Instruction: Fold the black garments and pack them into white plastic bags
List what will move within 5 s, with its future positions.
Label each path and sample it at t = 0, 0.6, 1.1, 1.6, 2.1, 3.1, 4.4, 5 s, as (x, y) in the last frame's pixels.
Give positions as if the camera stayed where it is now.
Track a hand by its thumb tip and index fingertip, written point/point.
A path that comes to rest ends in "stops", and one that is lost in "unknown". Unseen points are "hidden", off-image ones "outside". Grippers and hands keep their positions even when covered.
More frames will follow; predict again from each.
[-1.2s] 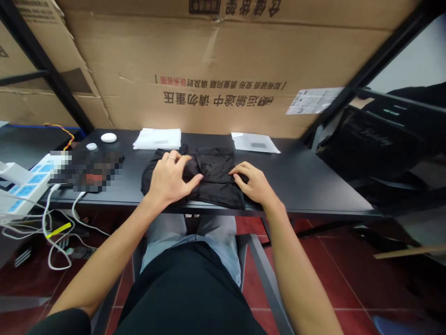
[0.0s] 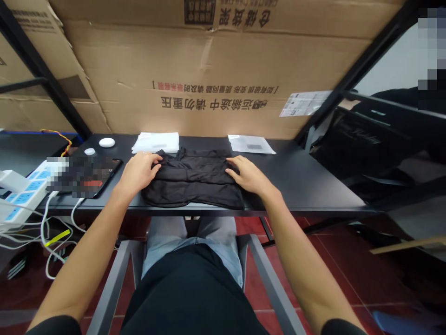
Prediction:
black garment: (193, 169) (196, 187) (201, 179) (200, 171) (207, 188) stops
white plastic bag: (251, 144) (251, 144) (251, 144) (251, 144) (251, 144) (246, 140) (199, 167) (199, 170)
left hand: (159, 163)/(162, 160) (145, 195)/(144, 196) (179, 175)/(184, 172) (183, 140)/(185, 137) (175, 181)/(168, 162) (177, 178)/(167, 157) (213, 180)/(213, 174) (226, 174)/(225, 177)
right hand: (227, 168)/(224, 162) (241, 204)/(238, 203) (231, 181)/(228, 181) (230, 137)/(232, 140) (207, 198)/(209, 172) (259, 142)/(259, 141) (230, 176)/(230, 178) (234, 177)/(230, 180)

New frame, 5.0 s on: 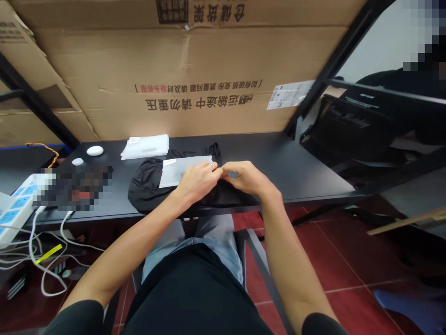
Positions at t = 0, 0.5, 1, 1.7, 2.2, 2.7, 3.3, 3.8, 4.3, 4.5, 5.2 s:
black garment: hidden hidden hidden (195, 178) (194, 173) (208, 173) (210, 168) (219, 172) (196, 174) (193, 171) (182, 171)
white plastic bag: (187, 171) (195, 168) (193, 170) (192, 165) (183, 157) (166, 152) (148, 147) stops
left hand: (216, 173)/(216, 175) (175, 180)/(173, 184) (182, 180)/(179, 180) (182, 163)/(171, 167) (172, 159)/(164, 163) unknown
right hand: (223, 175)/(220, 178) (224, 174)/(222, 177) (225, 174)/(224, 176) (201, 177)/(190, 171) (197, 175)/(184, 173) (212, 170)/(200, 170) (224, 159)/(213, 161) (227, 167)/(224, 165) (223, 171)/(223, 174) (222, 172)/(223, 175) (221, 166)/(224, 171)

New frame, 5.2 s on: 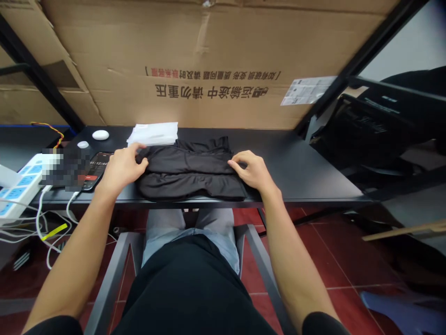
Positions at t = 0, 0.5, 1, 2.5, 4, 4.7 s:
black garment: (188, 162) (186, 157) (193, 169) stops
left hand: (147, 157)/(145, 146) (143, 149)/(143, 146) (158, 166)/(156, 166) (166, 165)/(168, 158) stops
right hand: (229, 160)/(232, 165) (235, 154)/(233, 152) (246, 173)/(247, 175) (225, 166)/(220, 158) (225, 165)/(221, 159) unknown

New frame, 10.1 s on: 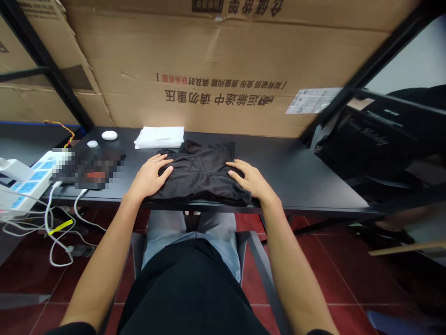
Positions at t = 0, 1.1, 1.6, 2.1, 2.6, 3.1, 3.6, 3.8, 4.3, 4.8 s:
black garment: (200, 172) (200, 172) (202, 177) (200, 182) (197, 167) (191, 168) (205, 164) (209, 168) (197, 170) (198, 162)
right hand: (229, 171)/(225, 164) (235, 146)/(231, 146) (239, 189)/(233, 182) (246, 179)/(243, 179) (232, 160)/(238, 157) (193, 179)/(185, 170) (200, 175)/(194, 171) (219, 167)/(210, 160) (209, 180)/(201, 175) (194, 188)/(183, 172)

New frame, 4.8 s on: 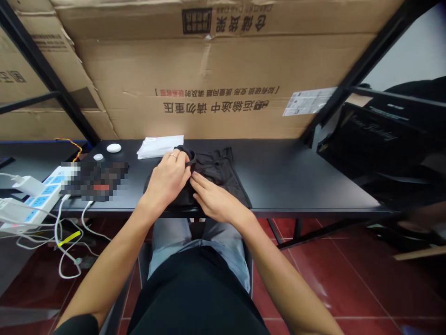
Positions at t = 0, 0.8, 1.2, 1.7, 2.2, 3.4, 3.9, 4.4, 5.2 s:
black garment: (197, 169) (203, 176) (210, 173) (212, 178) (222, 176) (216, 186) (204, 185) (213, 182) (204, 184)
white plastic bag: (161, 145) (161, 145) (161, 145) (161, 145) (164, 145) (188, 172) (199, 169) (203, 169) (201, 173)
left hand: (188, 166)/(189, 166) (197, 173)/(186, 182) (207, 171)/(201, 172) (208, 167)/(205, 166) (155, 153)/(156, 149) (195, 183)/(200, 182) (186, 177)/(199, 169) (200, 182)/(216, 172) (196, 185)/(195, 170)
right hand: (195, 195)/(183, 180) (216, 189)/(206, 180) (220, 184)/(213, 182) (221, 182)/(202, 168) (235, 184)/(214, 167) (220, 185)/(209, 172) (223, 190)/(195, 176) (221, 184)/(212, 171) (208, 187)/(202, 183)

